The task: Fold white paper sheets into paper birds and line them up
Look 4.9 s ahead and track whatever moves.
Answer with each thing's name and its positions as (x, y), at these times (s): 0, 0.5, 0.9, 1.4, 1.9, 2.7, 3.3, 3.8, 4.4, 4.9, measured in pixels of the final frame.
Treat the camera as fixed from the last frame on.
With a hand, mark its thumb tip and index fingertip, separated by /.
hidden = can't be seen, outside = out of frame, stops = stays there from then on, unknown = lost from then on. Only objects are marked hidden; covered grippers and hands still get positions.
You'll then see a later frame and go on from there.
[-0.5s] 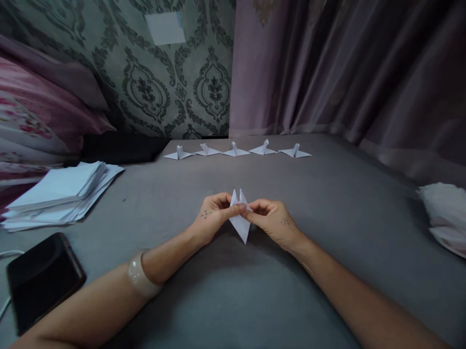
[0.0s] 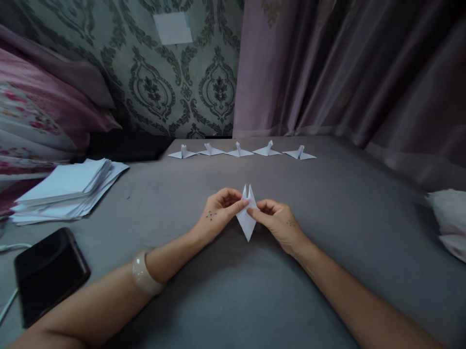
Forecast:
partly folded white paper bird: (248, 214) (249, 215) (247, 216) (250, 220) (250, 224) (250, 223) (249, 225) (248, 226) (253, 213) (246, 215)
left hand: (249, 202)/(243, 200) (246, 199)/(242, 200) (247, 200)/(236, 195) (244, 197)/(248, 198) (245, 201)/(246, 205) (248, 200)/(246, 203) (247, 197)/(247, 203) (250, 203)/(244, 207) (252, 210)/(245, 210) (240, 211)/(239, 208)
right hand: (247, 211)/(251, 210) (248, 206)/(249, 204) (246, 208)/(244, 205) (246, 211)/(247, 212) (245, 215)/(249, 220) (244, 214)/(252, 220) (243, 216)/(250, 221) (242, 218)/(249, 223) (253, 202)/(253, 207) (254, 209)/(253, 204)

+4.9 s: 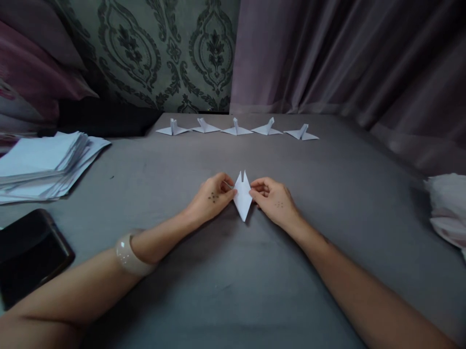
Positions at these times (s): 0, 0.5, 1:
left hand: (237, 193)/(235, 190) (224, 201)/(236, 195) (234, 190)/(232, 196)
right hand: (251, 191)/(251, 185) (254, 203)/(243, 196) (250, 193)/(247, 198)

